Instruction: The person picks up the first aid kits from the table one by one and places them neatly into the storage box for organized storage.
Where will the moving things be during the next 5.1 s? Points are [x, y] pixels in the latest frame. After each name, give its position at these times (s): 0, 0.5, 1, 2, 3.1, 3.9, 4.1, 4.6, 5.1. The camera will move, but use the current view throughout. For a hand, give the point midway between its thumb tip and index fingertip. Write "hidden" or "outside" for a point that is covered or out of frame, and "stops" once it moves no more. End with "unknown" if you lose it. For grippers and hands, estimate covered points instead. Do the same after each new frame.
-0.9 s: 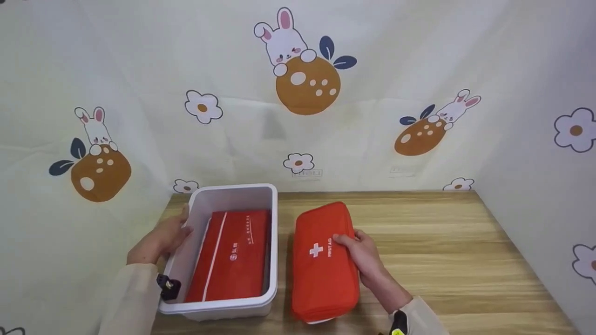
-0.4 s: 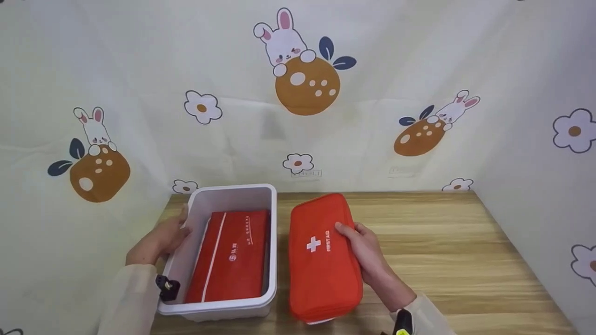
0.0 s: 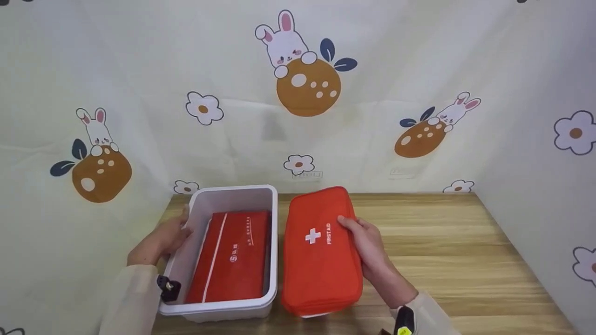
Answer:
red first aid pouch with white cross: [322, 249] [316, 244] [291, 244] [249, 241] [227, 246] [224, 250] [223, 251] [224, 252] [228, 254]
right hand: [334, 221] [327, 216] [305, 217] [268, 218] [243, 223] [239, 229] [241, 230] [241, 230] [263, 227]

